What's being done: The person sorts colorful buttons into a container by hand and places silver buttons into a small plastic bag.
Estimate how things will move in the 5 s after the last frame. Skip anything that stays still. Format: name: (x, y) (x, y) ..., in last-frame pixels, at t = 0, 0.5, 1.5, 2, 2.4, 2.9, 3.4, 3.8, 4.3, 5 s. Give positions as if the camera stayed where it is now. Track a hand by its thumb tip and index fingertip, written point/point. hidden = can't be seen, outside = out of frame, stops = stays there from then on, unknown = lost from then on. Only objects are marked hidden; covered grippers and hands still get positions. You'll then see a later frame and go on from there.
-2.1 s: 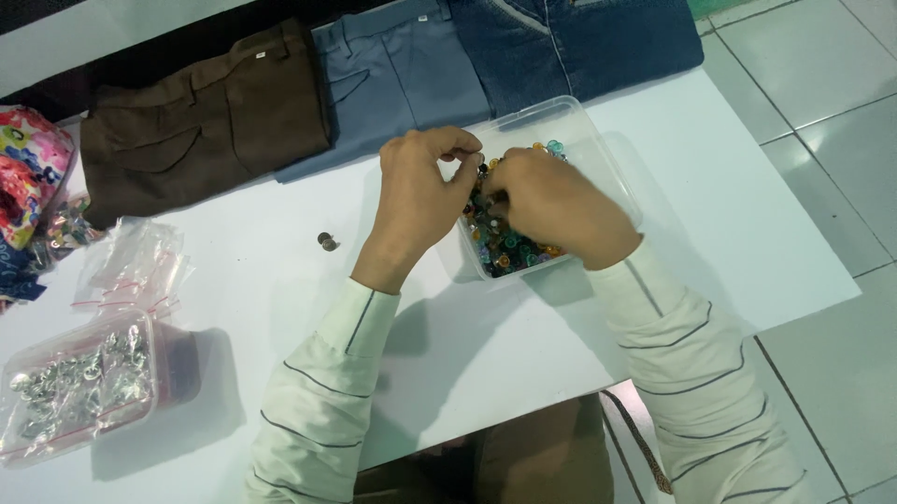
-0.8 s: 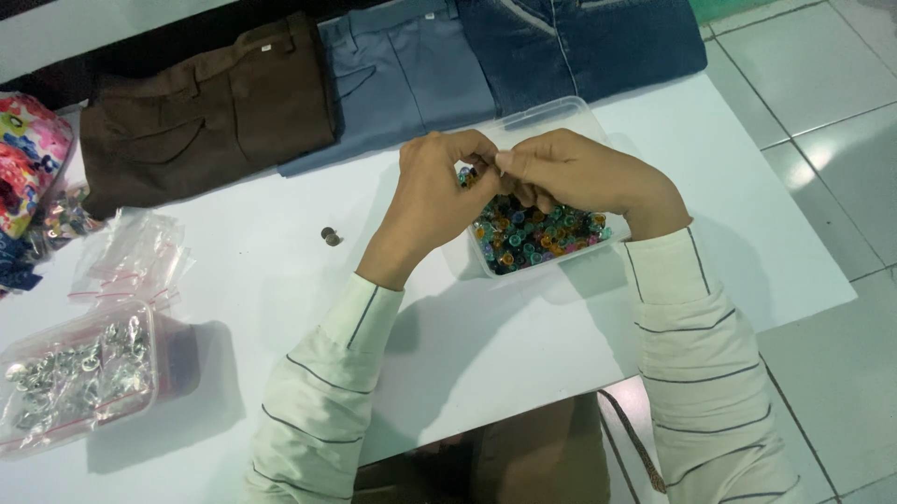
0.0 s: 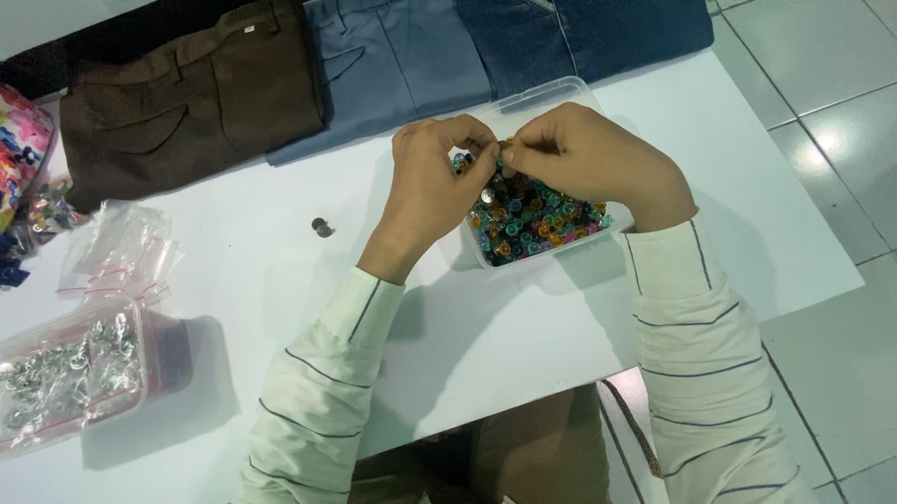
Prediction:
dark round button: (502, 146) (490, 138) (475, 143) (351, 250) (319, 251) (323, 244) (323, 245) (327, 250) hidden hidden
dark round button: hidden hidden (488, 153) (372, 255) (344, 252) (346, 231) (350, 227) (348, 237) (349, 245) (340, 247)
left hand: (493, 148)/(499, 149) (477, 147)/(484, 146) (465, 148)/(470, 151) (344, 260)/(345, 260) (309, 263)/(314, 262) (313, 255)/(317, 251) (309, 253)/(305, 233) (321, 262)/(322, 248) (307, 269)/(314, 255) (473, 240)/(481, 221)
right hand: (516, 158)/(519, 185) (508, 188)/(503, 180) (495, 160)/(491, 171) (370, 266)/(371, 274) (338, 264)/(347, 274) (346, 247)/(351, 246) (344, 245)/(346, 231) (345, 252)/(344, 244) (356, 271)/(350, 252) (582, 227)/(584, 204)

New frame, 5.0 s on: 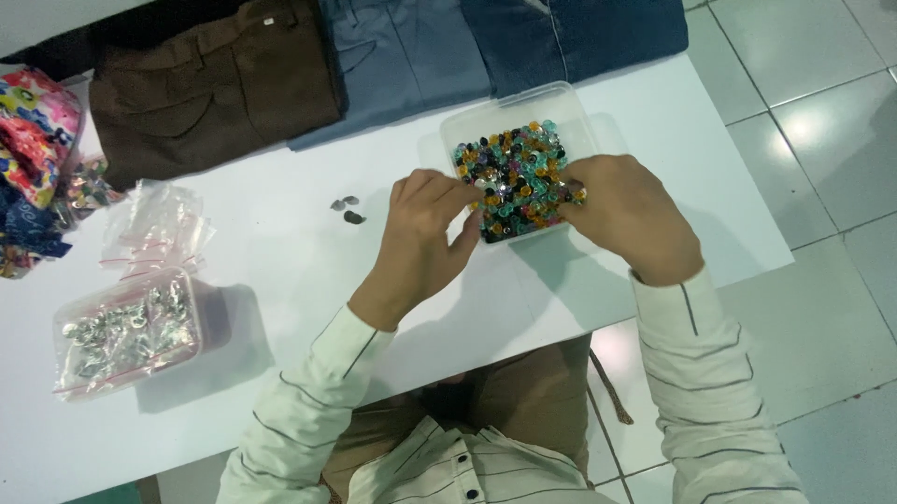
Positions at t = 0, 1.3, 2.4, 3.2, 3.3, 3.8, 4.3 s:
left hand: (474, 214)/(482, 199) (486, 203)/(490, 186) (448, 191)/(477, 163) (441, 189)/(468, 169) (441, 190)/(467, 169) (446, 191)/(468, 172) (447, 195)/(467, 176)
right hand: (564, 205)/(567, 185) (547, 195)/(539, 176) (572, 137)/(558, 134) (582, 139)/(574, 139) (570, 151)/(565, 152) (536, 137)/(535, 140) (542, 181)/(553, 174)

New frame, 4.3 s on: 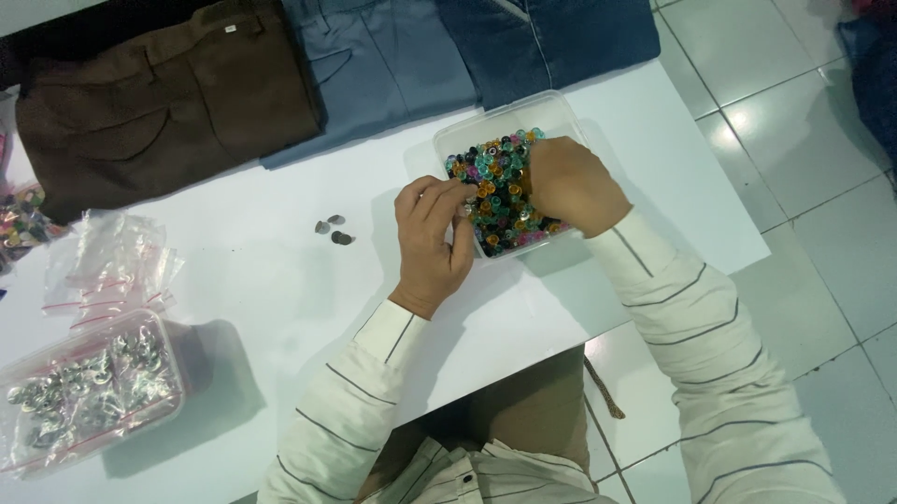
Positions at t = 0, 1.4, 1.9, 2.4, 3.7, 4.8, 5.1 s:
left hand: (456, 212)/(477, 191) (459, 210)/(480, 189) (451, 205)/(472, 186) (452, 203)/(474, 192) (476, 197)/(471, 206) (480, 185)/(480, 191) (490, 187)/(490, 189)
right hand: (539, 190)/(547, 183) (526, 166)/(494, 153) (507, 192)/(493, 175) (505, 173)/(498, 172) (511, 179)/(506, 179) (526, 183)/(525, 185) (532, 188)/(526, 189)

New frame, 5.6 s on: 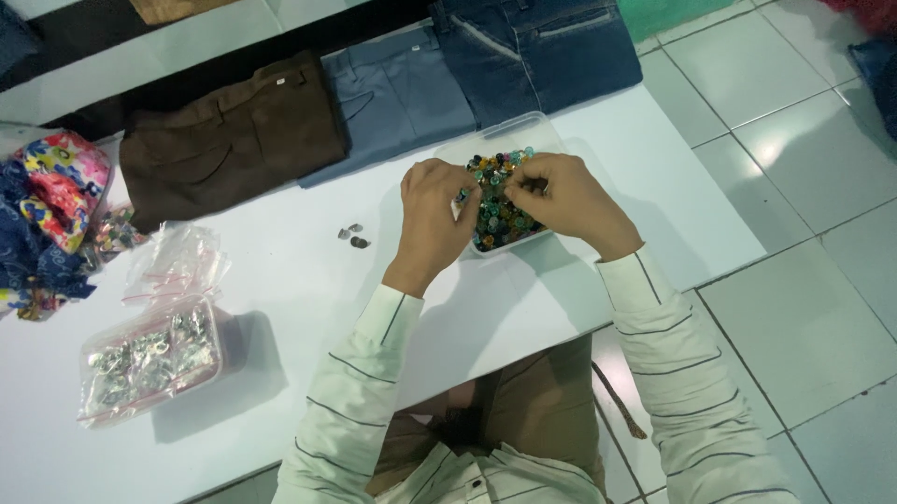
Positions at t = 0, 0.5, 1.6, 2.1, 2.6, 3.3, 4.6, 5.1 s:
dark round button: (478, 185) (392, 247) (349, 252) stops
dark round button: (506, 188) (404, 243) (365, 251) stops
left hand: (473, 192)/(476, 192) (380, 250)/(381, 252) (338, 264)/(339, 260) (359, 288)/(357, 282) (444, 253)/(450, 243) (468, 174)/(480, 167) (475, 172)/(478, 168) (468, 184)/(469, 181)
right hand: (511, 187)/(508, 195) (405, 249)/(409, 253) (368, 257)/(376, 259) (390, 272)/(387, 263) (478, 237)/(468, 225) (517, 172)/(512, 176) (504, 167)/(492, 164) (509, 177)/(502, 165)

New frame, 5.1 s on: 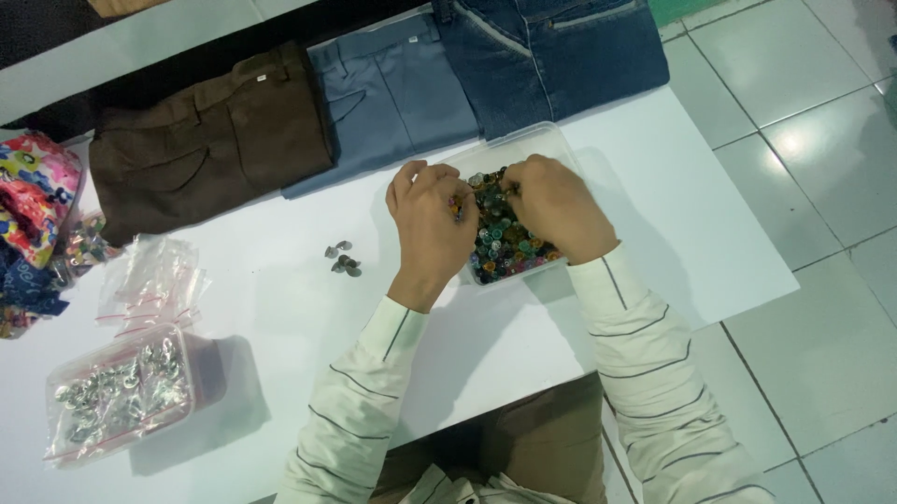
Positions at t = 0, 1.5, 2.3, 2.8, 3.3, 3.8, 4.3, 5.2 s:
left hand: (467, 202)/(469, 199) (470, 204)/(472, 199) (469, 203)/(472, 200) (474, 203)/(475, 200) (475, 203)/(476, 199) (473, 200)/(475, 197) (468, 192)/(474, 207) (461, 196)/(464, 218)
right hand: (514, 196)/(506, 180) (512, 189)/(505, 186) (498, 183)/(488, 187) (512, 191)/(503, 185) (508, 209)/(503, 192) (499, 195)/(495, 201) (496, 188)/(494, 200) (498, 188)/(492, 199)

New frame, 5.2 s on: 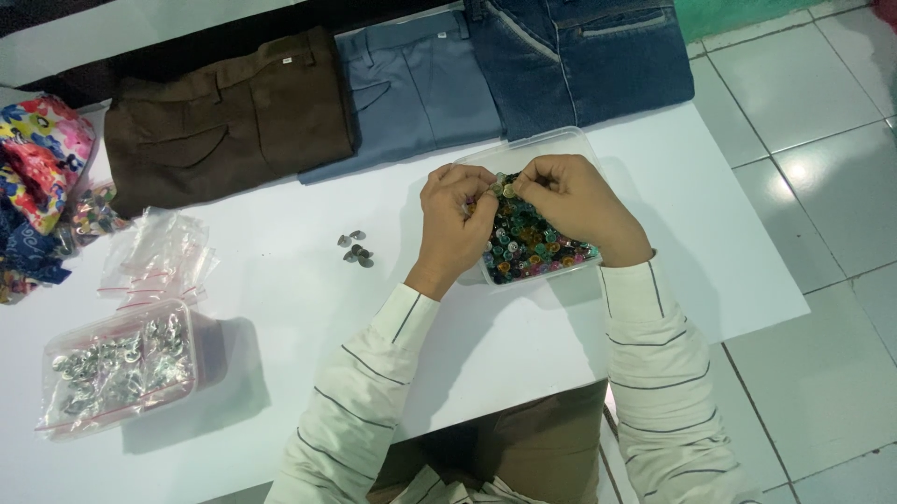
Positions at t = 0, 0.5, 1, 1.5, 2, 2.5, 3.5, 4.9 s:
dark round button: (498, 186) (485, 191) (416, 243) (351, 280) (351, 277) hidden hidden hidden
dark round button: (510, 189) (498, 186) (425, 234) (362, 285) (365, 281) (362, 280) hidden hidden
left hand: (489, 192)/(490, 215) (474, 192)/(472, 214) (408, 248)/(411, 259) (349, 290)/(348, 293) (361, 292)/(351, 294) (356, 289)/(346, 292) (349, 278)/(341, 244) (301, 240)/(249, 211)
right hand: (525, 187)/(518, 198) (507, 190)/(503, 203) (431, 237)/(431, 247) (364, 283)/(373, 290) (365, 267)/(363, 260) (362, 268)/(353, 266) (361, 282)/(341, 245) (147, 250)/(139, 253)

